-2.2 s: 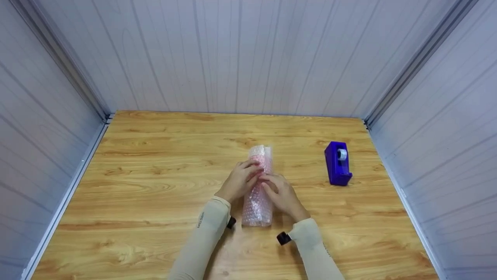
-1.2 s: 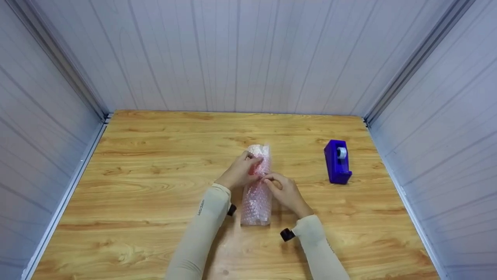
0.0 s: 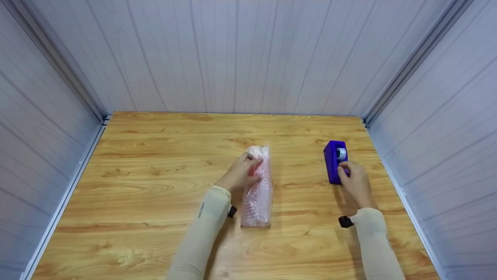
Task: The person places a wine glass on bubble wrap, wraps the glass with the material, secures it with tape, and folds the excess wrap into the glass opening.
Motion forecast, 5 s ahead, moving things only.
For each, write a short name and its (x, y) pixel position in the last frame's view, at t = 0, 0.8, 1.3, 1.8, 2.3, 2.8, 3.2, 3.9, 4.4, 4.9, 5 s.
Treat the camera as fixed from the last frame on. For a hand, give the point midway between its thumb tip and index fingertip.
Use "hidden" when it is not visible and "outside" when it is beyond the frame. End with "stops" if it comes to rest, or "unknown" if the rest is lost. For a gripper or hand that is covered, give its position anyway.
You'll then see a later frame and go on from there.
right hand: (337, 165) (343, 166) (345, 166) stops

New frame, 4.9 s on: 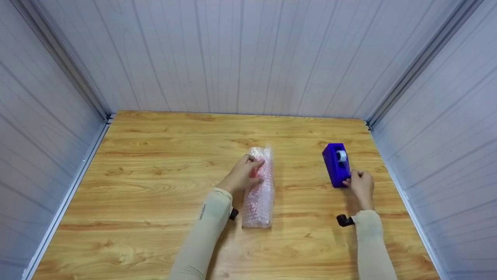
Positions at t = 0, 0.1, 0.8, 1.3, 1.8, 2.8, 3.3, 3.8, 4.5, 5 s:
right hand: (351, 169) (351, 169) (351, 173) (351, 175) (351, 178) (354, 181) (350, 182) (346, 180) stops

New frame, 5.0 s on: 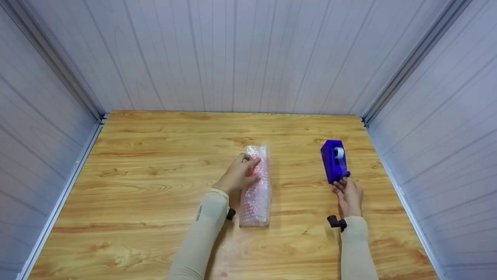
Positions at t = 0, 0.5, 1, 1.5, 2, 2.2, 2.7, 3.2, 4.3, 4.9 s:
piece of clear tape: hidden (339, 182) (334, 186) (313, 188) (286, 172) (277, 172) (262, 167) hidden hidden hidden
right hand: (340, 177) (338, 180) (333, 183) (313, 184) (286, 174) (277, 172) (263, 168) (257, 165) (257, 166) (262, 166)

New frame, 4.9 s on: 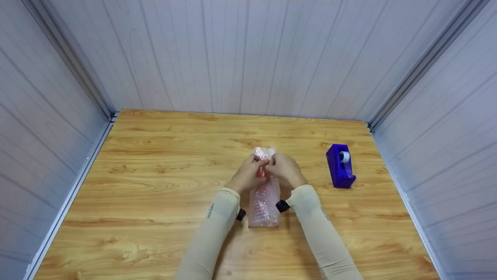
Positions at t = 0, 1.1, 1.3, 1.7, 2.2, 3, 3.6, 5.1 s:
red glass in bubble wrap: (265, 188) (263, 188) (263, 188) (262, 187) (263, 186) (267, 169) (271, 169) (273, 169)
left hand: (267, 168) (265, 168) (265, 168) (261, 166) (255, 166) (258, 156) (261, 162) (263, 161)
right hand: (268, 167) (269, 167) (269, 168) (266, 172) (267, 171) (275, 159) (276, 165) (280, 162)

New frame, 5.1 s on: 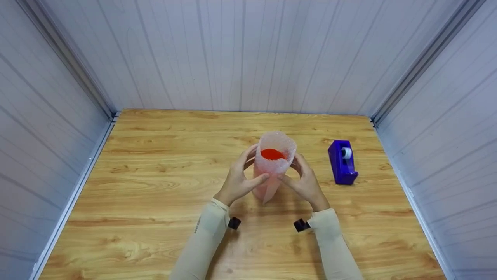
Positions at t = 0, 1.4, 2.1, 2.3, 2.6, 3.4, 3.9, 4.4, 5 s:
left hand: (262, 159) (260, 165) (263, 167) (263, 168) (263, 167) (267, 170) stops
right hand: (280, 160) (279, 169) (276, 169) (276, 170) (275, 170) (271, 171) stops

